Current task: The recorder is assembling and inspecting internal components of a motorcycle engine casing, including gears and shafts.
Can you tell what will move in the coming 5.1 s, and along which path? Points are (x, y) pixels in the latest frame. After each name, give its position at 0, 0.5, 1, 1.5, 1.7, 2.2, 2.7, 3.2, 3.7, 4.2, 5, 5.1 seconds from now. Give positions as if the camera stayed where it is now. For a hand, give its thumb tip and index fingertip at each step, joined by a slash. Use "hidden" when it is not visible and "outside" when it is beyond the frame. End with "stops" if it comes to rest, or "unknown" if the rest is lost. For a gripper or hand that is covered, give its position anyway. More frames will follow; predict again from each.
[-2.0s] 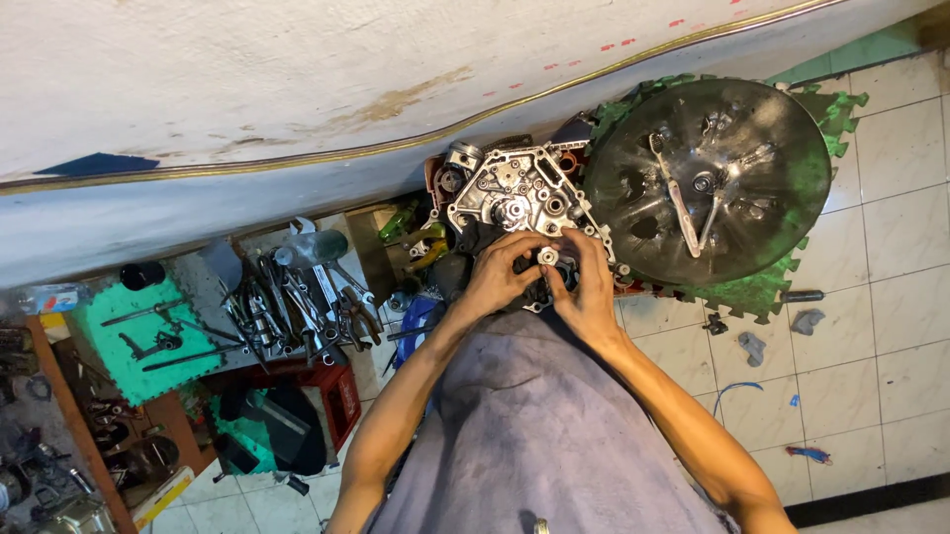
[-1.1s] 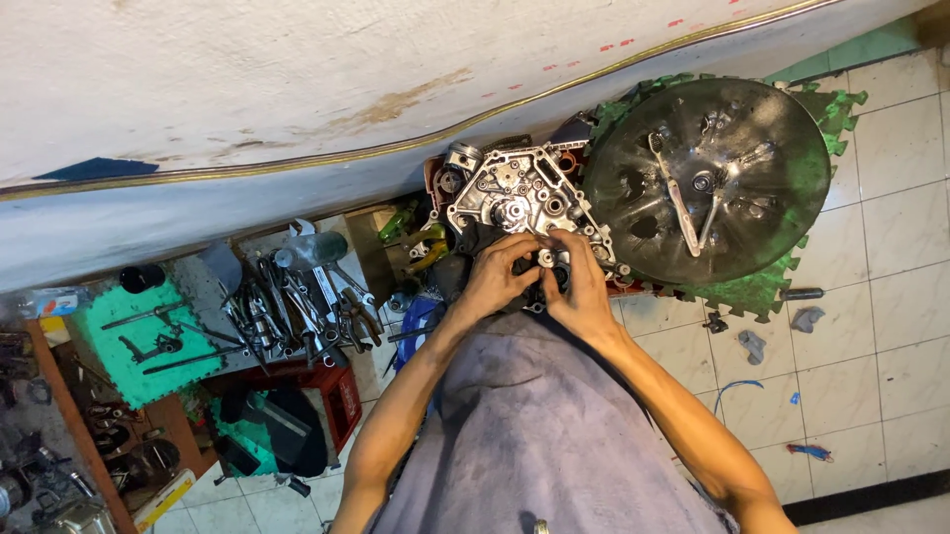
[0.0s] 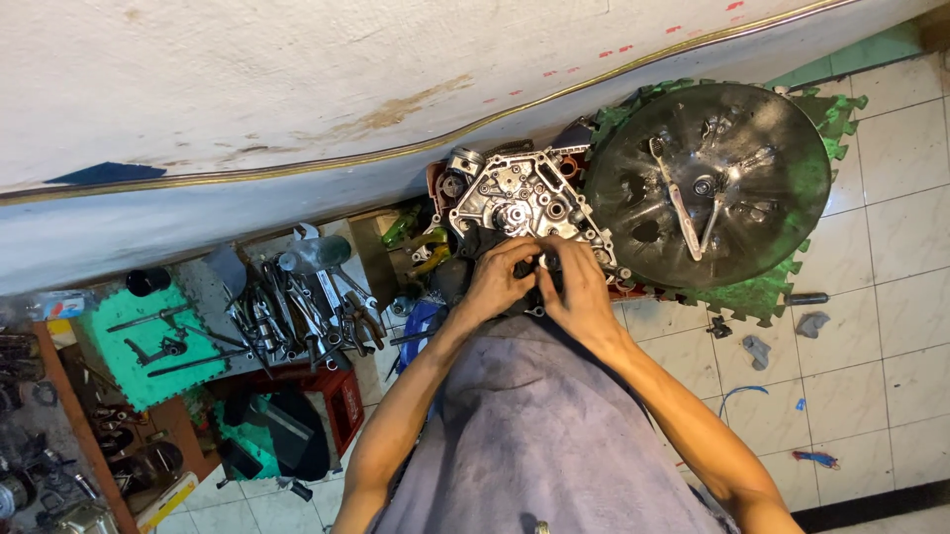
small toothed metal gear: (543, 261) (551, 257) (559, 253) (534, 265) (523, 271) (518, 244) (513, 219) stops
left hand: (535, 271)/(542, 246) (539, 272)/(540, 249) (533, 268)/(527, 254) (537, 282)/(516, 251) (528, 286)/(511, 253) (510, 268)/(502, 257) (522, 233)/(500, 212) stops
right hand: (542, 271)/(547, 239) (544, 278)/(548, 243) (579, 246)/(558, 236) (552, 259)/(547, 251) (540, 267)/(536, 260) (523, 254)/(521, 243) (513, 231)/(526, 186) (528, 241)/(541, 191) (531, 246)/(534, 194) (542, 251)/(539, 189) (548, 272)/(546, 249) (545, 273)/(546, 247)

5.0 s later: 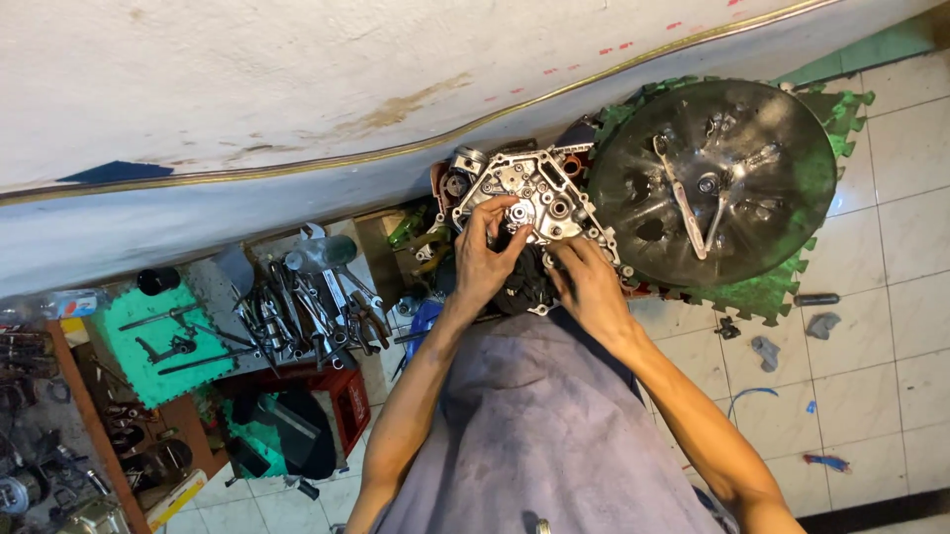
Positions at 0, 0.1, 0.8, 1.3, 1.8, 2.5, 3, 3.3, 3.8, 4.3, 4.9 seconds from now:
silver metal spacer ring: hidden hidden (542, 228) (520, 217) (520, 217) (544, 258) (561, 287) (570, 273) (562, 270) (562, 270) (542, 235)
right hand: (552, 271)/(550, 248) (549, 272)/(550, 246) (535, 242)/(546, 219) (517, 230)/(533, 194) (517, 229)/(528, 204) (532, 241)/(515, 204) (555, 302)/(563, 274) (561, 285)/(565, 269) (556, 284)/(557, 266) (550, 281)/(555, 266) (552, 231)/(543, 242)

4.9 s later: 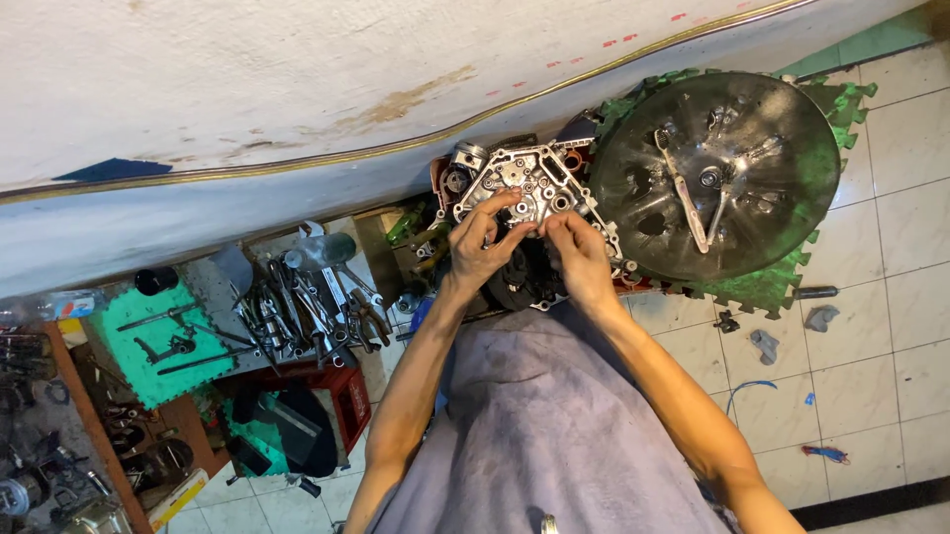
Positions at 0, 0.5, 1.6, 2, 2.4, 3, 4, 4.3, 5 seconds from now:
silver metal spacer ring: (542, 228) (516, 211) (560, 254) (552, 253) (552, 255) (571, 262) (554, 250) stops
left hand: (529, 223)/(508, 211) (480, 228)/(455, 244) (520, 224)/(490, 234) (519, 224)/(489, 233) (521, 226)/(493, 233) (501, 223)/(471, 239) (532, 248)/(524, 268) (537, 254)/(537, 260) (534, 254)/(537, 253)
right hand: (551, 225)/(543, 236) (512, 228)/(523, 193) (557, 269)/(567, 241) (547, 268)/(556, 241) (552, 270)/(556, 238) (573, 264)/(553, 241) (574, 236)/(559, 233) (566, 240)/(555, 237) (563, 244)/(564, 251)

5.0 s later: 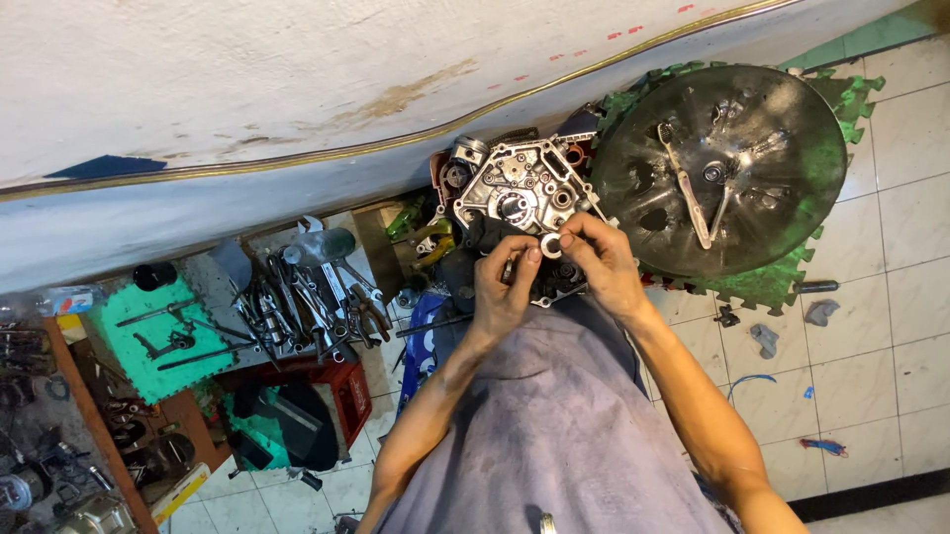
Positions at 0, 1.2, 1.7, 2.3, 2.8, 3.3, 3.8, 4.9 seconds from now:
silver metal spacer ring: (551, 245) (541, 247) (536, 233) (529, 216) (521, 205) (521, 204) hidden (529, 261)
left hand: (534, 250)/(537, 249) (525, 249)/(531, 264) (526, 245)/(541, 252) (496, 219)/(502, 207) (512, 218)/(510, 194) (511, 214)/(508, 196) (503, 243)/(514, 235) (518, 254)/(520, 260)
right hand: (564, 240)/(565, 248) (558, 250)/(545, 251) (535, 267)/(541, 246) (532, 232)/(534, 201) (523, 220)/(522, 190) (523, 217)/(523, 187) (518, 282)/(519, 252) (539, 256)/(538, 258)

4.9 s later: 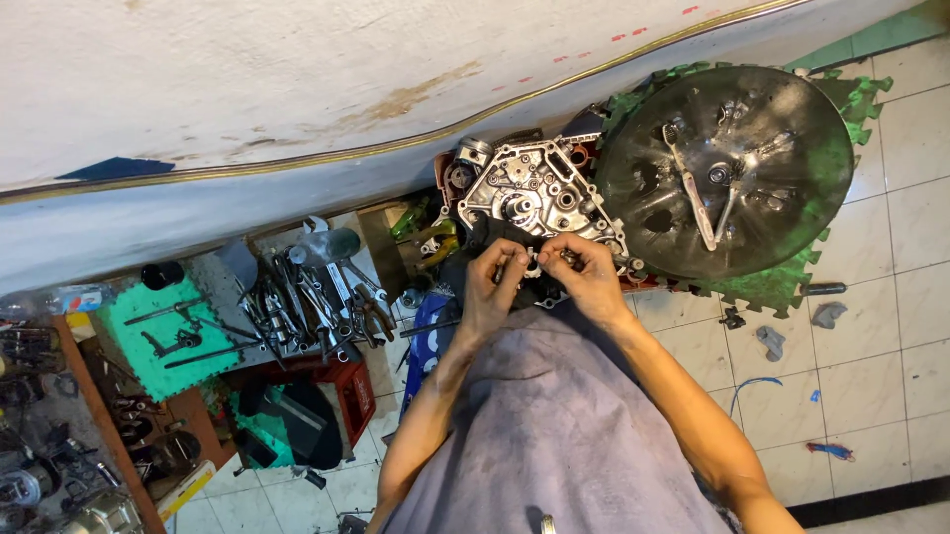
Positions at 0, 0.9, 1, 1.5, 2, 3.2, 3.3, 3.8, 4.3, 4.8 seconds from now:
silver metal spacer ring: (533, 263) (558, 240) (557, 239) (574, 224) (569, 224) (583, 216) (579, 217) (555, 218) stops
left hand: (522, 256)/(524, 261) (548, 221)/(534, 186) (545, 225)/(525, 195) (539, 213)/(527, 187) (538, 214)/(513, 178) (481, 206)/(482, 177) (509, 213)/(499, 182) (529, 220)/(518, 185) (539, 227)/(518, 197) (530, 222)/(508, 178)
right hand: (544, 258)/(542, 259) (571, 236)/(571, 238) (571, 235)/(571, 237) (590, 224)/(584, 228) (584, 223)/(580, 228) (599, 214)/(592, 219) (595, 215)/(589, 219) (571, 215)/(569, 219) stops

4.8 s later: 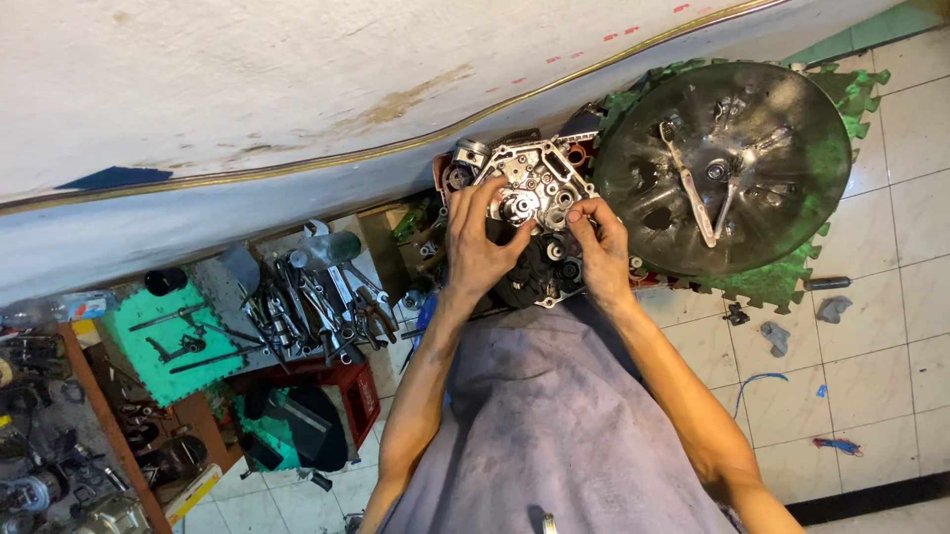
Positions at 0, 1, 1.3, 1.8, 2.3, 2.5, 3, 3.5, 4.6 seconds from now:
small toothed metal gear: (518, 208) (489, 195) (494, 198) (494, 198) (495, 200) (496, 201) (499, 202) (505, 207) hidden
silver metal spacer ring: (557, 217) (537, 210) (526, 202) (526, 203) (525, 204) (524, 204) (523, 202) (523, 201) hidden
left hand: (526, 222)/(503, 178) (478, 202)/(482, 192) (489, 209)/(486, 204) (502, 211)/(478, 184) (505, 214)/(481, 186) (505, 214)/(483, 187) (509, 214)/(487, 187) (517, 219)/(498, 193) (510, 202)/(506, 208)
right hand: (571, 215)/(568, 219) (547, 207)/(549, 212) (538, 199)/(541, 204) (537, 201)/(537, 205) (534, 198)/(538, 206) (533, 200)/(535, 204) (532, 200)/(535, 202) (529, 193)/(535, 200) (536, 202)/(543, 213)

